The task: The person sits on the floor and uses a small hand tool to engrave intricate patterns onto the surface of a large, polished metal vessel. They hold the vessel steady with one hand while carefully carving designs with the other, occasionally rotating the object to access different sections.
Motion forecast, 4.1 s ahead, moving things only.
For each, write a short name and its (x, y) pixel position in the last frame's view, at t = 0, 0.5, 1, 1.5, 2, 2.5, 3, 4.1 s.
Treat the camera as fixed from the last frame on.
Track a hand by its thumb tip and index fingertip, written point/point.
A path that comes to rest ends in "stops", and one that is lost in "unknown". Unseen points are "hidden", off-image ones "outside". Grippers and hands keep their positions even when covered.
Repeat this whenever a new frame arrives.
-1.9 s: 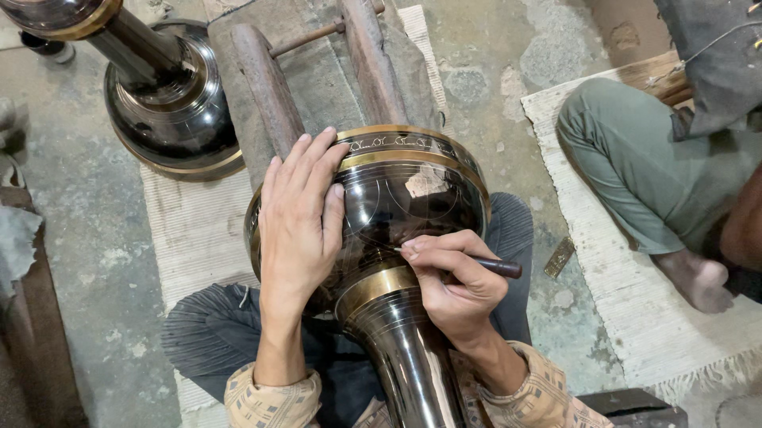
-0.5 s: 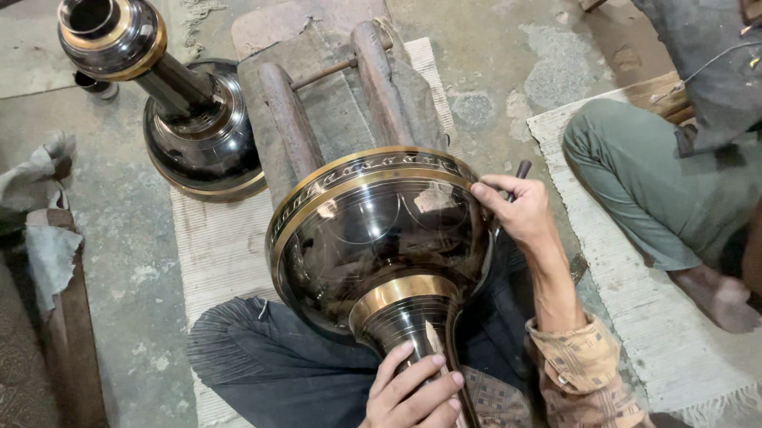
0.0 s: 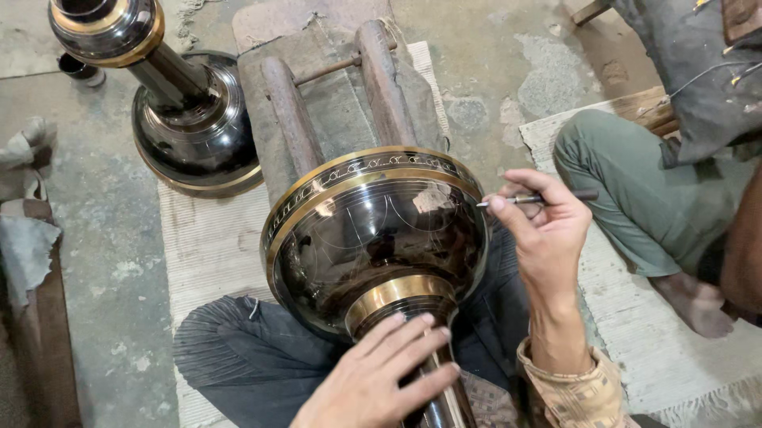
dark-handled engraving tool: (537, 200) (455, 201) (453, 199) (454, 202) (454, 203) (455, 210) (458, 220) (461, 233)
left hand: (424, 395)/(445, 368) (369, 237)/(341, 176) unknown
right hand: (494, 202)/(508, 174) (408, 212)/(409, 194) (406, 208)/(409, 208) (407, 210)/(412, 212) (408, 211)/(411, 213) (411, 220)/(413, 222) (411, 227)/(416, 233) (415, 239)/(421, 248)

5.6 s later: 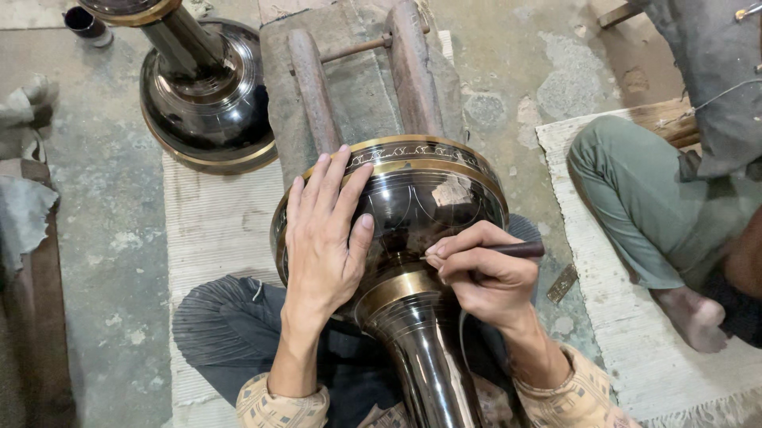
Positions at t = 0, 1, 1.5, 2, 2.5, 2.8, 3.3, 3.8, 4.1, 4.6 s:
dark-handled engraving tool: (482, 253) (439, 198) (439, 201) (441, 205) (444, 208) (446, 210) (452, 214) (458, 220) (460, 221) (464, 225)
right hand: (435, 256)/(440, 265) (411, 227)/(399, 232) (410, 228)/(403, 238) (420, 234)/(412, 244) (425, 244)/(420, 250) (421, 240)/(416, 247) (428, 245)/(424, 253) (432, 254)/(433, 256) (434, 254)/(435, 258) (440, 261)/(439, 264)

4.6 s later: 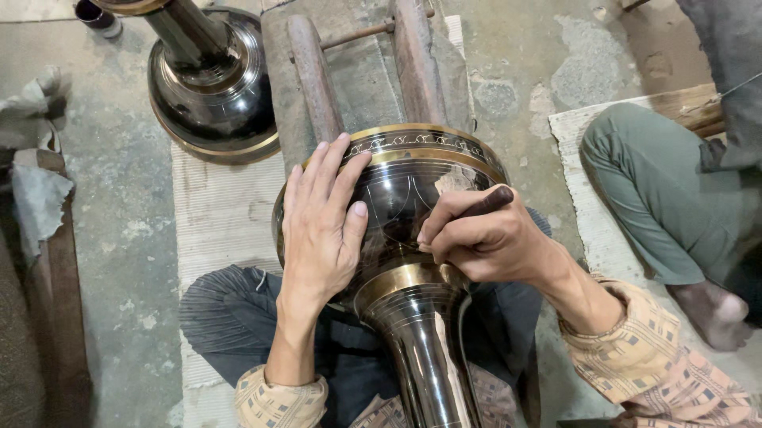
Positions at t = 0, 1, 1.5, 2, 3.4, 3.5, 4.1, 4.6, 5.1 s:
dark-handled engraving tool: (467, 215) (516, 228) (515, 231) (512, 239) (502, 247) (501, 247) (499, 249) (493, 255) (490, 256)
right hand: (442, 252)/(440, 255) (469, 217)/(477, 226) (467, 217)/(475, 229) (464, 223)/(474, 235) (453, 232)/(461, 246) (453, 231)/(462, 245) (450, 236)/(457, 248) (442, 244)/(451, 255) (439, 246)/(446, 254)

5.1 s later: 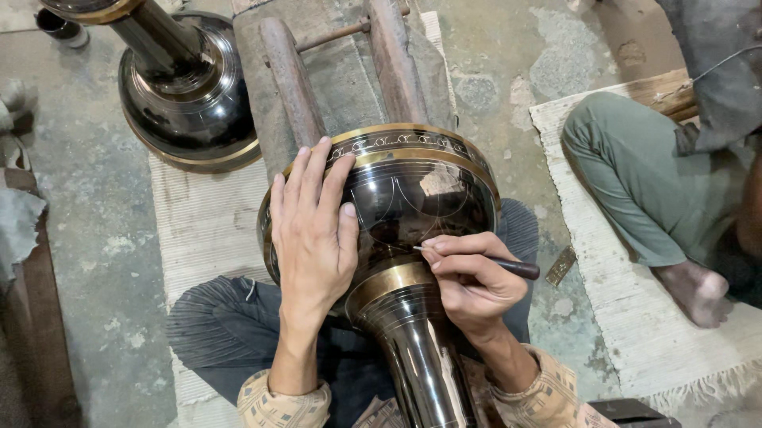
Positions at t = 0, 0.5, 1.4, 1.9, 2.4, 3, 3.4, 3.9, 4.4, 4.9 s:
dark-handled engraving tool: (477, 259) (474, 263) (427, 190) (427, 190) (425, 191) (429, 193) (436, 195) (443, 200) (449, 206) (453, 209)
right hand: (427, 252)/(434, 260) (422, 258)/(431, 266) (396, 220)/(389, 223) (400, 217)/(387, 222) (405, 219)/(392, 227) (404, 223)/(393, 229) (415, 228)/(407, 239) (415, 235)/(412, 241) (419, 238)/(418, 244) (430, 241)/(426, 250)

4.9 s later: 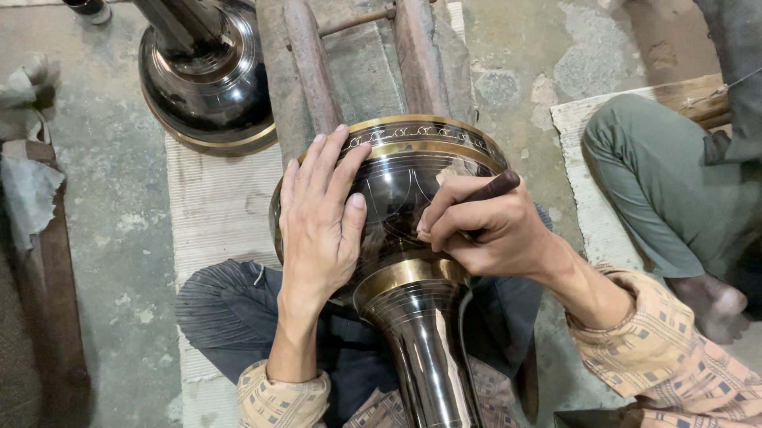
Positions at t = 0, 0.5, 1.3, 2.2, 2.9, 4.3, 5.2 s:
dark-handled engraving tool: (470, 202) (474, 206) (513, 231) (511, 238) (505, 243) (496, 249) (490, 253)
right hand: (443, 234)/(439, 242) (445, 240)/(443, 245) (465, 217)/(474, 226) (460, 223)/(469, 235) (455, 227)/(461, 239) (447, 235)/(454, 245) (438, 241)/(445, 252)

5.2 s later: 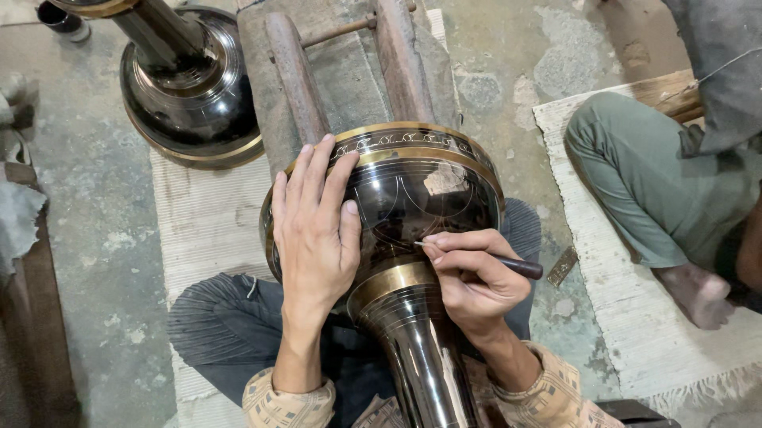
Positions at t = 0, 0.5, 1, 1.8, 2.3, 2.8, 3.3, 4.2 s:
large black and brass vase: (394, 262) (395, 262) (401, 265) (433, 276) (408, 273) (404, 285) (400, 286) (408, 280)
dark-handled engraving tool: (480, 257) (476, 259) (504, 244) (554, 255) (531, 213) (542, 180) (524, 171) (515, 150)
left hand: (350, 203)/(350, 153) (349, 203)/(349, 153) (351, 205)/(351, 157) (389, 269)/(360, 215) (417, 392)/(344, 324) (426, 413)/(395, 338) (442, 391)/(390, 317) (446, 373)/(409, 317)
right hand: (429, 247)/(436, 257) (423, 252)/(430, 261) (465, 247)/(477, 255) (522, 241)/(527, 227) (506, 200)/(503, 184) (491, 187)/(495, 172) (468, 183)/(477, 166) (464, 156)/(472, 146)

